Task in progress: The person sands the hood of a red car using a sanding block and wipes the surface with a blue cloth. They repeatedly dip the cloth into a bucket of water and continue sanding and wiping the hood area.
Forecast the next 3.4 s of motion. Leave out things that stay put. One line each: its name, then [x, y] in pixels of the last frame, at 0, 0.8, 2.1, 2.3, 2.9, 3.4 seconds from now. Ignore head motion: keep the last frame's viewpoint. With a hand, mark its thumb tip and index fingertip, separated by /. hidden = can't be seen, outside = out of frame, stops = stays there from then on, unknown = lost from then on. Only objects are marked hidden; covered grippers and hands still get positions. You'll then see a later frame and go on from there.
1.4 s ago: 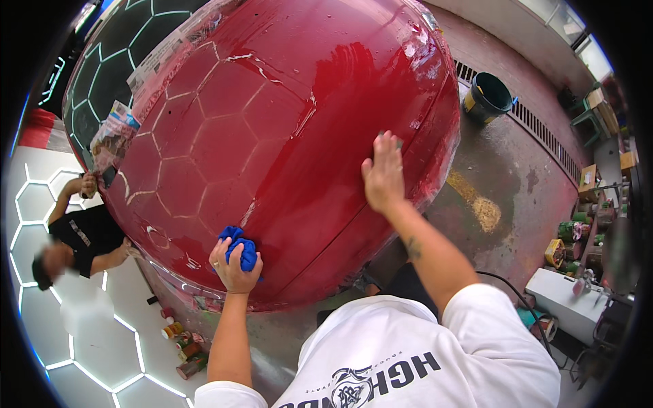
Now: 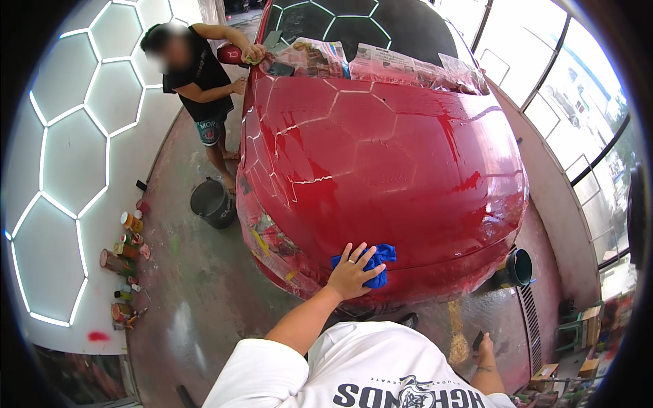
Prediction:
blue cloth: [369, 265] [367, 254] [527, 233] [533, 223] [538, 223] [519, 265]
gray-green sanding block: [479, 341] hidden [517, 360] [525, 359] [539, 309] [519, 276]
left hand: [368, 286]/[382, 268] [373, 254]/[361, 241] [522, 213]/[530, 222] [532, 208]/[532, 216] [540, 215]/[534, 220] [524, 266]/[516, 263]
right hand: [486, 331]/[480, 336] [489, 383]/[476, 389] [518, 363]/[516, 365] [529, 356]/[531, 358] [535, 312]/[536, 309] [520, 274]/[517, 273]

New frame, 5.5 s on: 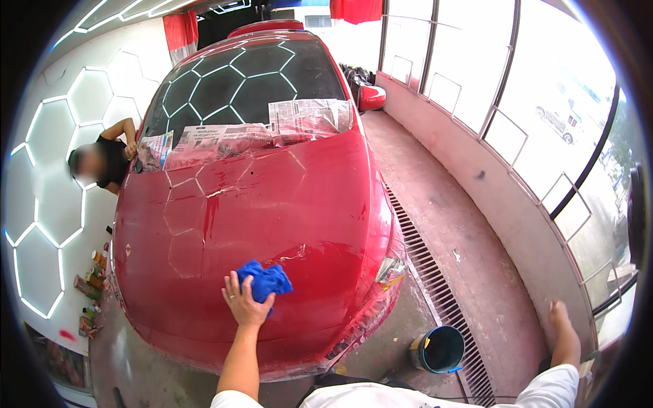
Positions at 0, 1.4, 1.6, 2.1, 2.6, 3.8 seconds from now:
blue cloth: [263, 282] [358, 197] [303, 223] [265, 242] [250, 236] [247, 236]
gray-green sanding block: hidden [465, 302] [437, 276] [353, 231] [343, 256] [342, 261]
left hand: [270, 294]/[249, 277] [370, 212]/[360, 192] [315, 237]/[296, 218] [273, 254]/[254, 231] [255, 249]/[238, 224] [251, 250]/[235, 224]
right hand: [552, 302]/[552, 305] [467, 297]/[467, 293] [441, 271]/[440, 269] [362, 241]/[358, 228] [325, 275]/[337, 255] [315, 274]/[334, 253]

